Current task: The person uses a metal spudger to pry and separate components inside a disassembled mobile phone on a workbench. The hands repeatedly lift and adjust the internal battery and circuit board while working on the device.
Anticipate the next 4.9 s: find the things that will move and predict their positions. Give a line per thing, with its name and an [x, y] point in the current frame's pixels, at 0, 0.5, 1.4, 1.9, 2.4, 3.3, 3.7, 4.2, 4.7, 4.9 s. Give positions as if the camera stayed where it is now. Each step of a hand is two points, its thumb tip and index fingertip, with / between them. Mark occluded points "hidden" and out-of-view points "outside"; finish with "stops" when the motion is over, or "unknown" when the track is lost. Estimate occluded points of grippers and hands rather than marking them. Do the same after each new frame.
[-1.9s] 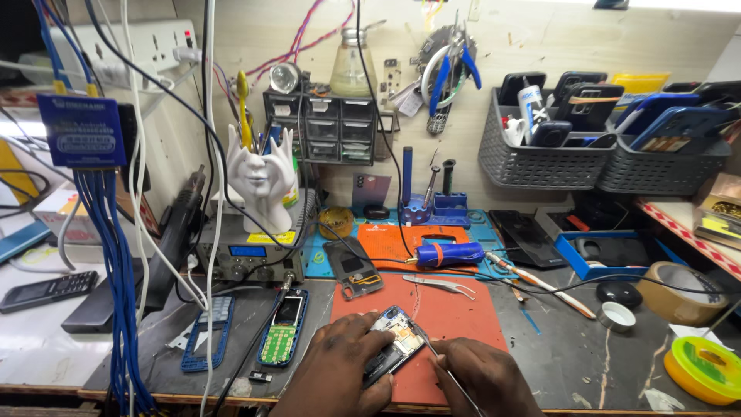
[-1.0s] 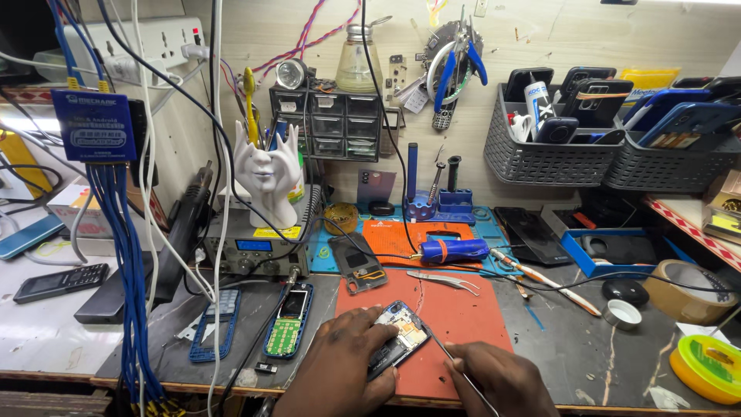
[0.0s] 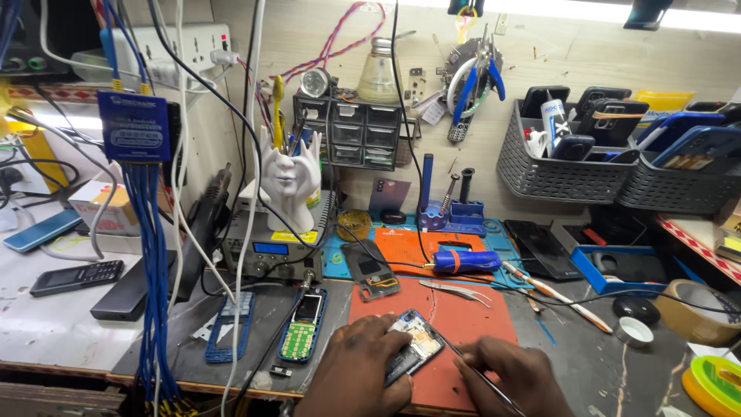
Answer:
thin metal spudger: [480, 375] [478, 371] [477, 377] [488, 374] [477, 365] [489, 375] [525, 374] [509, 400] [517, 356] [522, 331]
left hand: [406, 386]/[403, 339] [404, 387]/[402, 339] [408, 389]/[406, 336] [403, 380]/[402, 335] [403, 384]/[404, 334] [406, 385]/[406, 336] [406, 389]/[406, 337] outside/[437, 402] outside/[423, 390] [427, 380]/[401, 324]
right hand: [465, 364]/[477, 364] [472, 370]/[477, 371] [465, 368]/[479, 366] [471, 367]/[480, 368] [460, 360]/[464, 354] [475, 369]/[479, 372] [496, 366]/[505, 367] [527, 399]/[542, 380] [496, 351]/[484, 344] [516, 317]/[474, 314]

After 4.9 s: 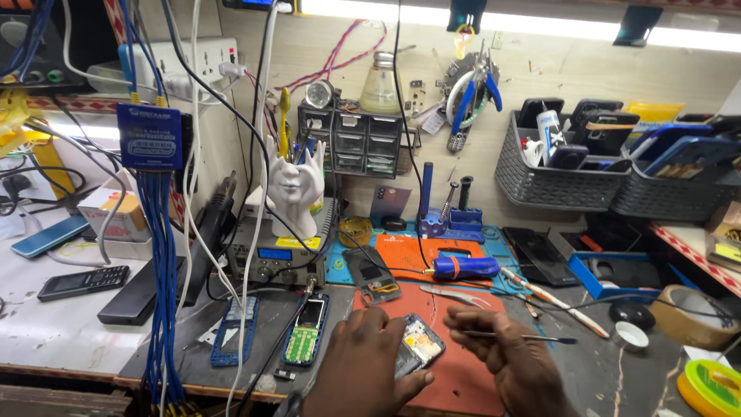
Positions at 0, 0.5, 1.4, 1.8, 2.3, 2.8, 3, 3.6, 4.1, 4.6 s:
thin metal spudger: [515, 337] [499, 358] [489, 375] [482, 370] [480, 383] [473, 379] [464, 363] [467, 374] [470, 358] [469, 356]
right hand: [509, 323]/[470, 321] [462, 346]/[460, 342] [450, 351]/[457, 350] [448, 351]/[453, 350] [445, 357]/[444, 349] [443, 355]/[447, 350] [433, 339]/[437, 336] [436, 345]/[439, 340] [438, 344]/[435, 332] [434, 338]/[435, 328]

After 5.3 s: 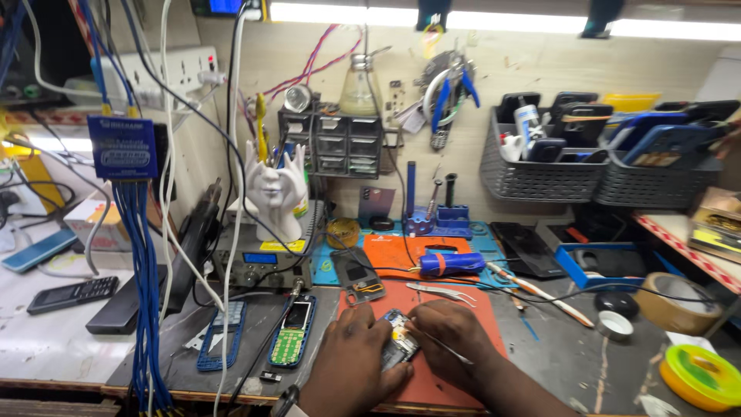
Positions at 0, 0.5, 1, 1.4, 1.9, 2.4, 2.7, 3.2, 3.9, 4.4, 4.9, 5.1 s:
thin metal spudger: [441, 344] [445, 339] [452, 299] [456, 295] [456, 304] [446, 299] [464, 294] [447, 296] [448, 305] [480, 282] stops
left hand: [405, 373]/[385, 336] [408, 373]/[388, 333] [410, 374]/[389, 329] [412, 375]/[389, 331] [407, 369]/[388, 329] [408, 376]/[388, 338] [407, 376]/[389, 335] [408, 371]/[389, 328] [404, 374]/[387, 335] [409, 364]/[390, 321] [411, 314]/[408, 317] [414, 314]/[410, 304]
right hand: [409, 327]/[422, 331] [413, 328]/[421, 330] [411, 311]/[420, 313] [414, 308]/[425, 311] [414, 311]/[424, 311] [411, 310]/[420, 310] [425, 305]/[431, 305] [407, 306]/[415, 308] [408, 310]/[421, 312] [440, 282]/[447, 284] [432, 288]/[441, 289] [431, 287]/[441, 288]

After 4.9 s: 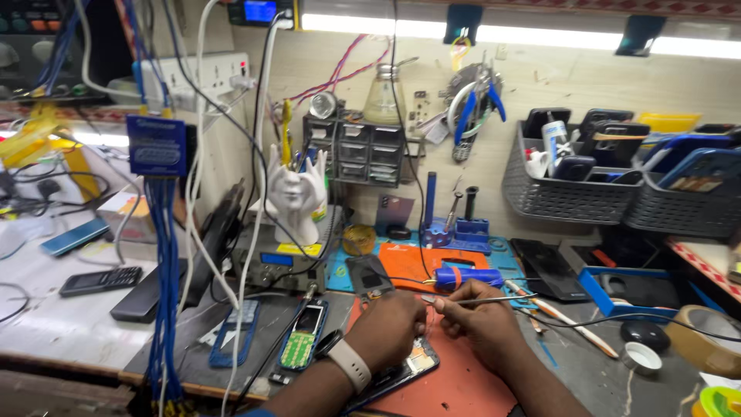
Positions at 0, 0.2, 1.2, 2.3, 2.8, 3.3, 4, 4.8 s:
disassembled smartphone with exposed internals: [398, 370] [398, 370] [398, 370] [393, 353] stops
thin metal spudger: [484, 300] [483, 300] [486, 302] [492, 388] [470, 373] [447, 357] [433, 345] [436, 355]
left hand: [416, 329]/[412, 332] [419, 328]/[416, 319] [404, 294]/[401, 291] [409, 376]/[400, 333] [410, 380]/[400, 337] [409, 378]/[399, 336] [408, 379]/[400, 339] [412, 381]/[391, 342]
right hand: [438, 303]/[448, 306] [438, 302]/[448, 305] [438, 306]/[446, 306] [526, 416]/[518, 389] outside/[487, 377] [485, 414]/[470, 367] [470, 396]/[446, 354] [465, 402]/[440, 353]

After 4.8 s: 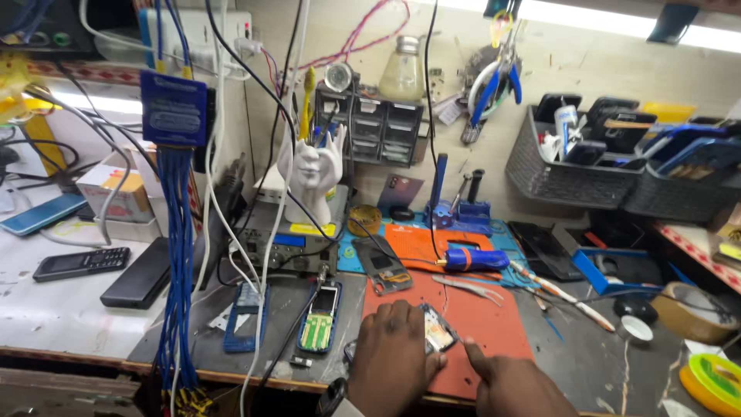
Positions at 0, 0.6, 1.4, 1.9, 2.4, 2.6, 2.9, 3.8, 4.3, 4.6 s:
thin metal spudger: [457, 336] [441, 319] hidden hidden hidden hidden hidden hidden hidden [498, 343]
right hand: [492, 379]/[460, 333] [475, 361]/[444, 323] [464, 347]/[442, 310] [472, 352]/[444, 315] [458, 359]/[449, 317] [472, 357]/[445, 315] [457, 351]/[439, 312] [450, 352]/[441, 319] [449, 360]/[446, 319] [520, 377]/[501, 346]

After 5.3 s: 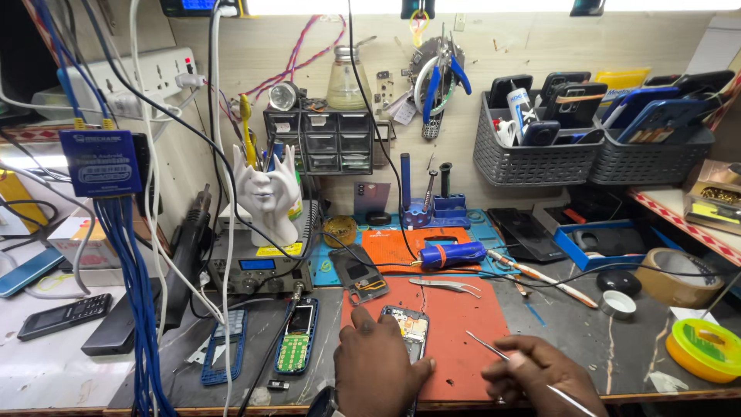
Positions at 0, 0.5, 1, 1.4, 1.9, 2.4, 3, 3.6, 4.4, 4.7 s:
disassembled smartphone with exposed internals: [409, 345] [418, 360] [410, 359] [411, 359] [432, 356] [438, 359] stops
thin metal spudger: [527, 371] [503, 365] [508, 369] [505, 371] [504, 370] [477, 373] [485, 374] [483, 366] [484, 362] [486, 359]
left hand: [428, 366]/[382, 330] [432, 336]/[378, 309] [391, 401]/[402, 335] [393, 402]/[403, 328] [426, 373]/[424, 347] [416, 375]/[424, 331] [420, 366]/[425, 329] stops
right hand: [513, 360]/[501, 347] [478, 355]/[486, 352] [481, 355]/[481, 349] [474, 354]/[479, 355] [471, 352]/[478, 350] [459, 361]/[466, 350] [469, 366]/[465, 353] [466, 356]/[465, 346] [465, 355]/[466, 348] [460, 344]/[466, 342]

